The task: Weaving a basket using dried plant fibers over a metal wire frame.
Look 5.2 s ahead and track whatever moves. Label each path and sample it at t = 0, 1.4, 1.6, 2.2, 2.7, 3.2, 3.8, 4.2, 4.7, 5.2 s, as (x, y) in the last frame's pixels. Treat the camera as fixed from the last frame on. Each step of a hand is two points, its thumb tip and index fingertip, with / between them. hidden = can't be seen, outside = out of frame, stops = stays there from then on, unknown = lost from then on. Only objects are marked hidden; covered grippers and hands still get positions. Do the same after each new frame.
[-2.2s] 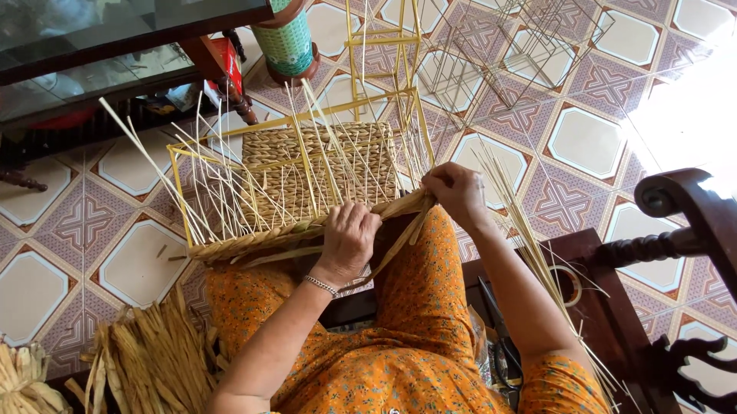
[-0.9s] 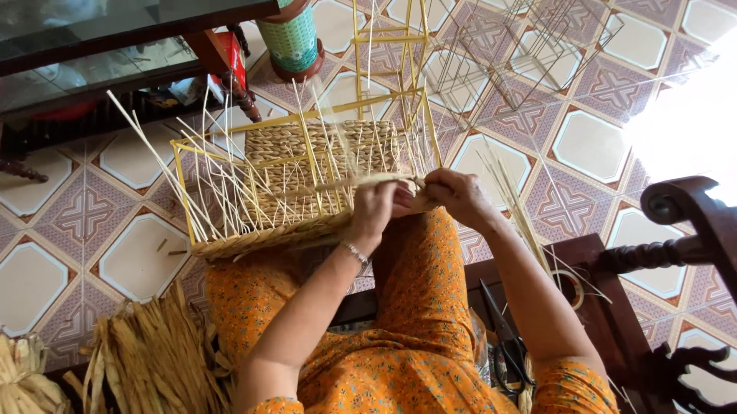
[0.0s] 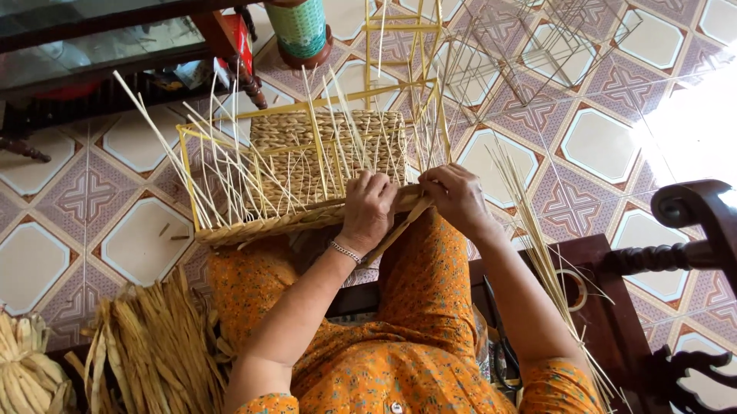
woven basket on yellow wire frame: (317, 167) (331, 162) (331, 160) (315, 170) (312, 174) (316, 170) stops
long dried fiber strand: hidden hidden hidden (200, 318) (285, 276) (290, 262) (276, 288) (284, 287) (322, 298) (363, 309)
left hand: (396, 190)/(394, 190) (136, 312)/(131, 317) (142, 309)/(137, 317) (296, 225)/(294, 213) (425, 197)/(425, 193) (422, 229)/(422, 206) (403, 184)/(404, 183) (410, 173)/(397, 172) (431, 229)/(425, 215) (370, 206)/(373, 204)
right hand: (422, 183)/(422, 180) (450, 167)/(451, 168) (452, 167)/(452, 167) (442, 190)/(443, 180) (437, 206)/(440, 199) (431, 185)/(445, 156) (429, 193)/(426, 185) (430, 189)/(428, 183) (418, 192)/(417, 189) (411, 196)/(414, 192)

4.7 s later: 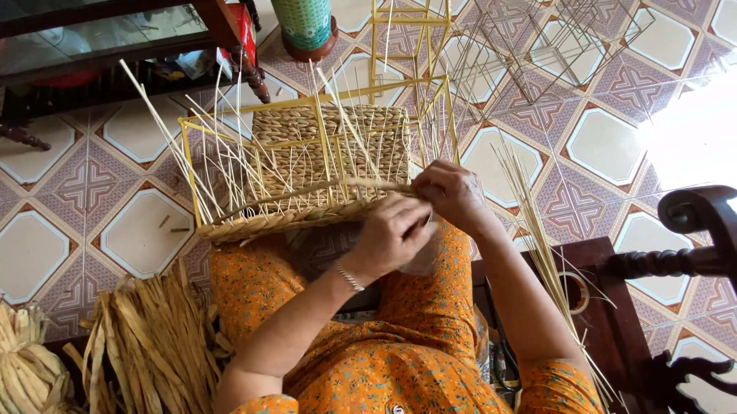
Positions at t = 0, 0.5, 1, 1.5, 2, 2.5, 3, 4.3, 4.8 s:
long dried fiber strand: (321, 288) (361, 300) (365, 297) (363, 286) (268, 224) (218, 164) (219, 187) (258, 251) (248, 252)
left hand: (432, 222)/(427, 207) (371, 198)/(374, 195) (374, 200)/(376, 199) (373, 209)/(368, 208) (362, 192)/(360, 189) (381, 186)/(380, 195) (402, 200)/(403, 205) (373, 228)/(374, 198) (368, 184)/(368, 172)
right hand: (419, 185)/(419, 181) (412, 188)/(415, 185) (417, 183)/(423, 181) (417, 179)/(424, 172) (418, 192)/(407, 182) (418, 188)/(414, 181) (406, 187)/(407, 174) (401, 182)/(413, 163) (392, 194)/(389, 185)

